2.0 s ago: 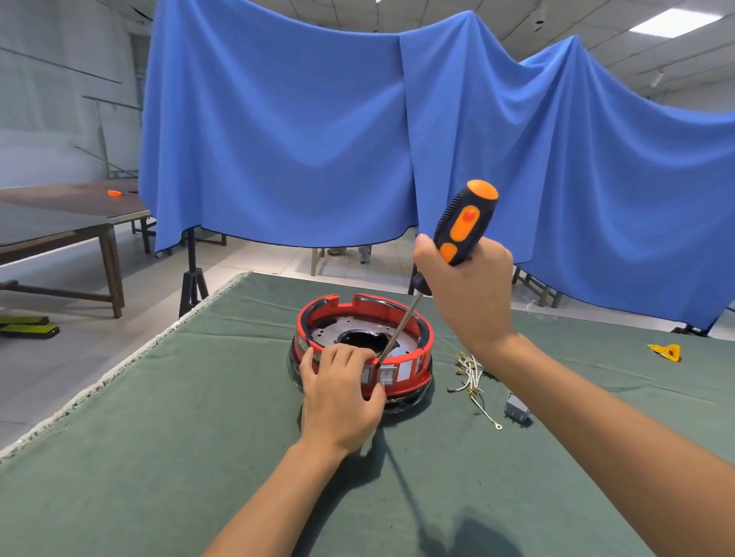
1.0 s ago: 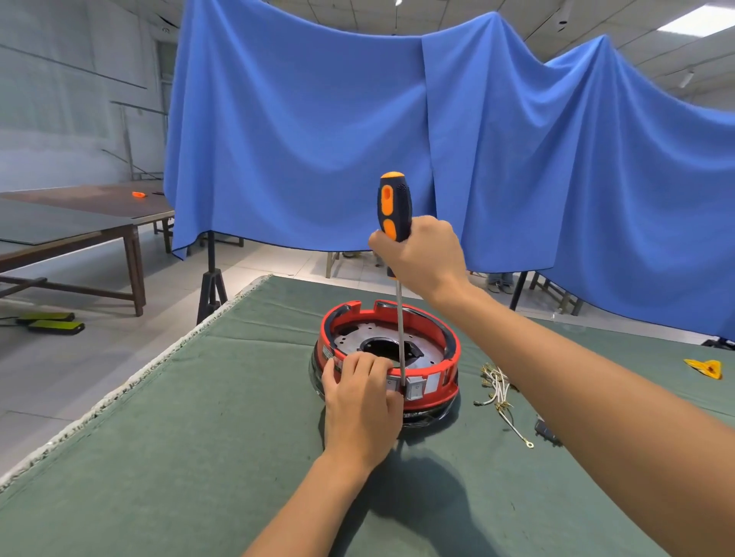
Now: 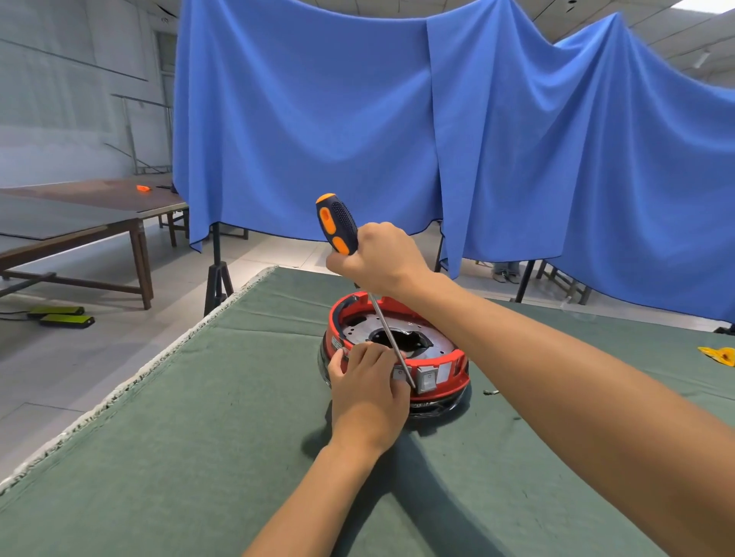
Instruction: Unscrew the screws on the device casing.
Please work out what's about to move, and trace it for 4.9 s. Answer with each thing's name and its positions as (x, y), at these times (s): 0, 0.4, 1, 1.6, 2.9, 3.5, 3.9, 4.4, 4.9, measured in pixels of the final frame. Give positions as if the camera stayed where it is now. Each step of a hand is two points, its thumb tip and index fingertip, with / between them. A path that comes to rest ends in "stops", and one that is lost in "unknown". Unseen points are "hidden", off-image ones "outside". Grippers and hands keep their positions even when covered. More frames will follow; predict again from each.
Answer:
black and orange screwdriver: (341, 233) (472, 183) (530, 206) (587, 261) (593, 235) (539, 232) (552, 267) (558, 261) (571, 254)
left hand: (395, 363)/(399, 357) (401, 382)/(409, 356) (408, 384)/(414, 355) (406, 377)/(413, 356) (402, 373)/(412, 357) (404, 372)/(414, 357) (402, 369)/(412, 354) (435, 394)/(424, 361) (424, 407)/(422, 363)
right hand: (332, 253)/(360, 261) (448, 202)/(474, 227) (499, 217)/(518, 249) (558, 256)/(551, 274) (559, 235)/(554, 260) (510, 239)/(507, 263) (525, 267)/(517, 287) (529, 263)/(520, 282) (536, 260)/(525, 283)

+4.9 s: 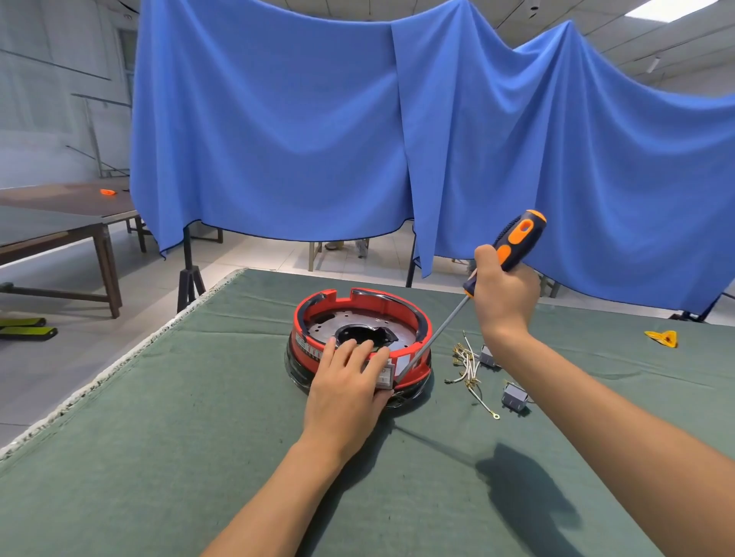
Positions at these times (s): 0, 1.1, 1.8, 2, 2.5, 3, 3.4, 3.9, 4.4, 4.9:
black and orange screwdriver: (511, 247) (435, 313) (498, 322) (481, 288) (466, 214) (480, 218) (487, 217) (462, 191) (436, 185) (489, 208)
small gray socket block: (385, 374) (395, 335) (488, 374) stops
left hand: (385, 398)/(382, 356) (411, 343)/(398, 316) (363, 360)/(364, 337) (382, 365)/(381, 338) (381, 372)/(389, 345) (396, 371)/(388, 343) (395, 371)/(392, 341) (396, 374)/(390, 344) stops
right hand: (482, 253)/(472, 275) (400, 329)/(413, 343) (487, 343)/(492, 355) (465, 301)/(476, 323) (442, 237)/(466, 257) (441, 232)/(452, 256) (448, 233)/(456, 254) (430, 204)/(438, 229) (410, 207)/(426, 226) (456, 221)/(464, 244)

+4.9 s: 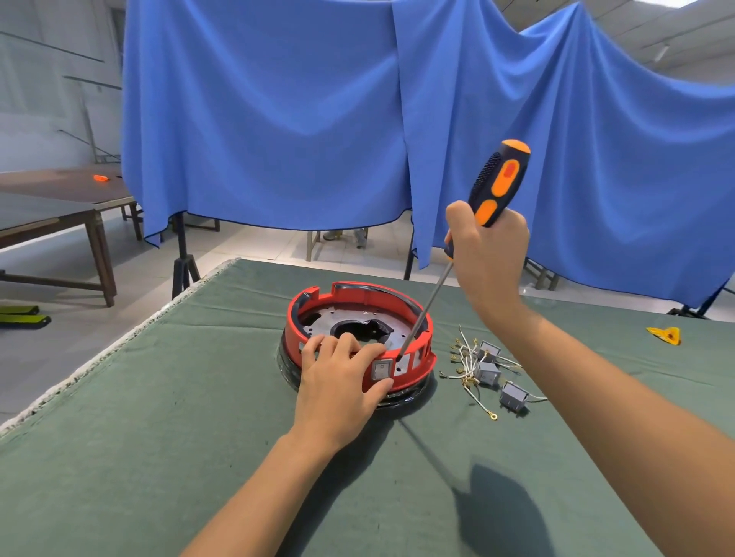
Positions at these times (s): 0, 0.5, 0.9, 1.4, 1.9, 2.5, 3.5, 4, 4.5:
black and orange screwdriver: (491, 198) (497, 204) (478, 215) (516, 236) (473, 196) (405, 178) (467, 193) (399, 174) (319, 184)
left hand: (392, 375)/(383, 347) (388, 379)/(381, 350) (391, 372)/(382, 347) (393, 375)/(383, 347) (394, 374)/(383, 346) (392, 383)/(378, 348) (383, 383)/(367, 338) stops
right hand: (456, 211)/(463, 237) (453, 220)/(472, 241) (435, 220)/(455, 247) (470, 241)/(483, 270) (433, 215)/(459, 242) (389, 196)/(405, 213) (425, 209)/(442, 238) (375, 201)/(398, 218) (310, 208)/(328, 218)

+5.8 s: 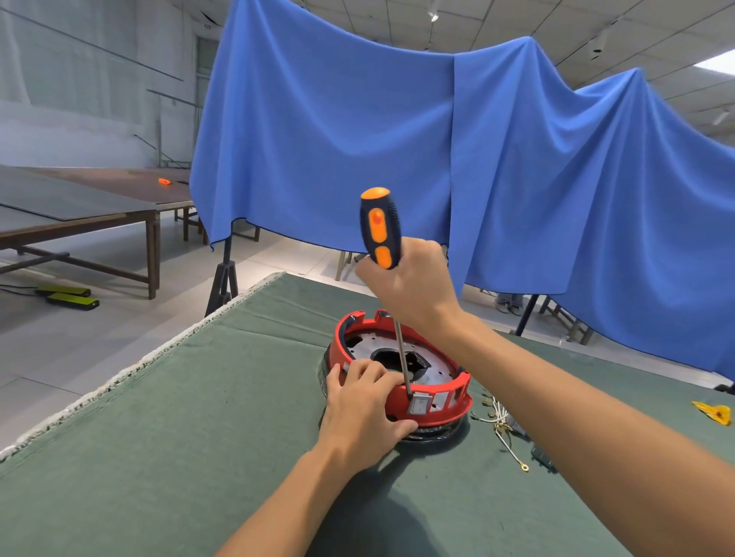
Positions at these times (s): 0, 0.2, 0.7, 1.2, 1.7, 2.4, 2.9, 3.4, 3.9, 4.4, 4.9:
black and orange screwdriver: (382, 239) (343, 250) (320, 255) (337, 255) (373, 248) (405, 301) (500, 270) (638, 360) (622, 415) (610, 430) (592, 423)
left hand: (420, 418)/(404, 376) (420, 418)/(403, 376) (427, 420)/(410, 378) (433, 429)/(415, 391) (438, 430)/(420, 393) (432, 429)/(421, 384) (425, 432)/(413, 384) (431, 433)/(411, 385) (422, 425)/(403, 389) stops
right hand: (365, 260)/(388, 280) (332, 270)/(360, 285) (317, 275)/(343, 278) (338, 278)/(357, 279) (361, 274)/(394, 281) (402, 314)/(426, 321) (479, 277)/(490, 308) (594, 342)/(579, 362) (588, 392)/(576, 404) (580, 406)/(568, 414) (566, 403)/(554, 410)

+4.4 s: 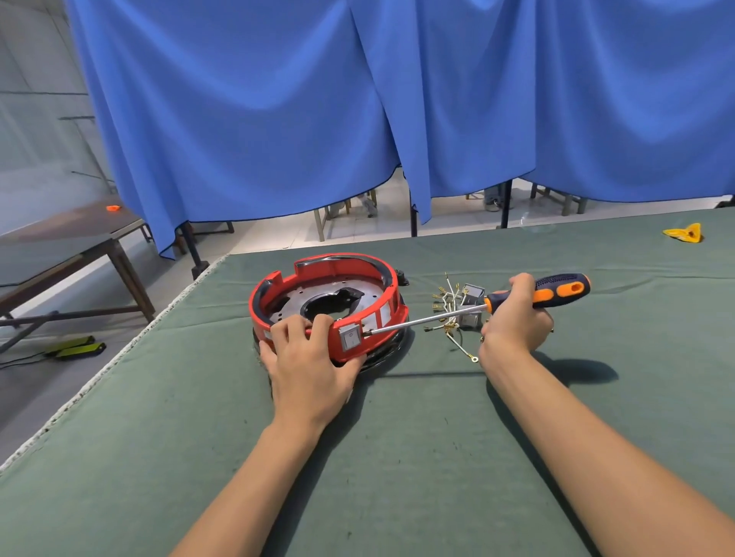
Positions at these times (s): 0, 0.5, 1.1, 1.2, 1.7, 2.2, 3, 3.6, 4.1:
black and orange screwdriver: (544, 293) (531, 293) (485, 245) (488, 247) (534, 284) (485, 247) (496, 245) (489, 276) (514, 269)
left hand: (358, 353)/(328, 328) (359, 355)/(332, 328) (362, 358)/(337, 329) (362, 357)/(336, 329) (362, 356)/(332, 327) (362, 360)/(334, 330) (360, 355)/(336, 319) (360, 362)/(339, 326) (363, 355)/(340, 318)
right hand: (512, 280)/(502, 292) (504, 282)/(493, 293) (462, 243)/(452, 258) (462, 244)/(454, 260) (507, 273)/(491, 285) (465, 246)/(457, 262) (469, 242)/(459, 263) (467, 268)/(451, 285) (482, 262)/(468, 282)

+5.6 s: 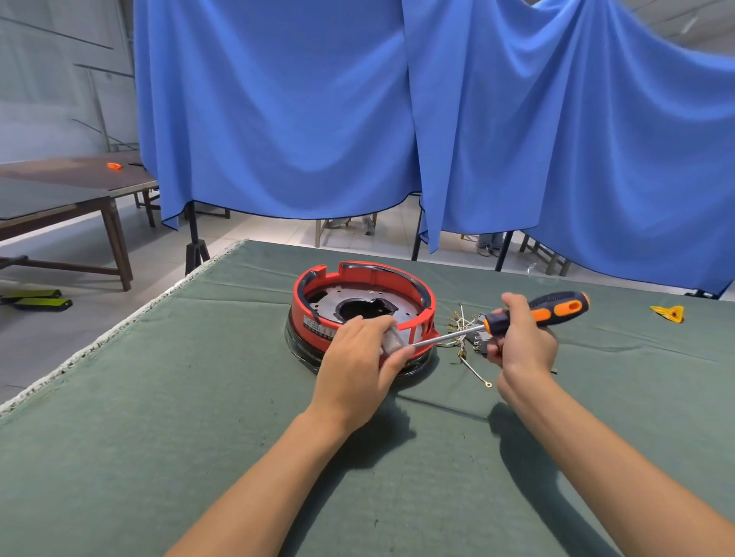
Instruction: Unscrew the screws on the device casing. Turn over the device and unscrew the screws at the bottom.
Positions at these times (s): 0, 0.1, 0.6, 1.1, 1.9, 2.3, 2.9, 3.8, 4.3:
black and orange screwdriver: (542, 311) (550, 293) (576, 282) (449, 330) (508, 340) (533, 317) (530, 309) (533, 268) (441, 186)
round red and black device casing: (362, 318) (362, 318) (362, 318) (362, 318) (366, 320) (398, 292) (416, 340) (391, 340) (402, 372)
small gray socket block: (392, 340) (385, 330) (379, 320) (412, 335) (461, 347) (483, 352) hidden hidden hidden
left hand: (412, 345)/(394, 324) (396, 329)/(385, 317) (406, 302)/(392, 309) (420, 351)/(426, 319) (373, 339)/(363, 330) (364, 269)/(364, 281) (340, 324)/(346, 324) (311, 341)/(306, 357) (309, 314)/(316, 341)
right hand: (501, 297)/(495, 316) (507, 282)/(502, 305) (520, 255)/(517, 247) (403, 339)/(433, 315) (494, 351)/(505, 327) (499, 303)/(524, 307) (484, 292)/(505, 291) (490, 247)/(473, 250) (402, 200)/(397, 228)

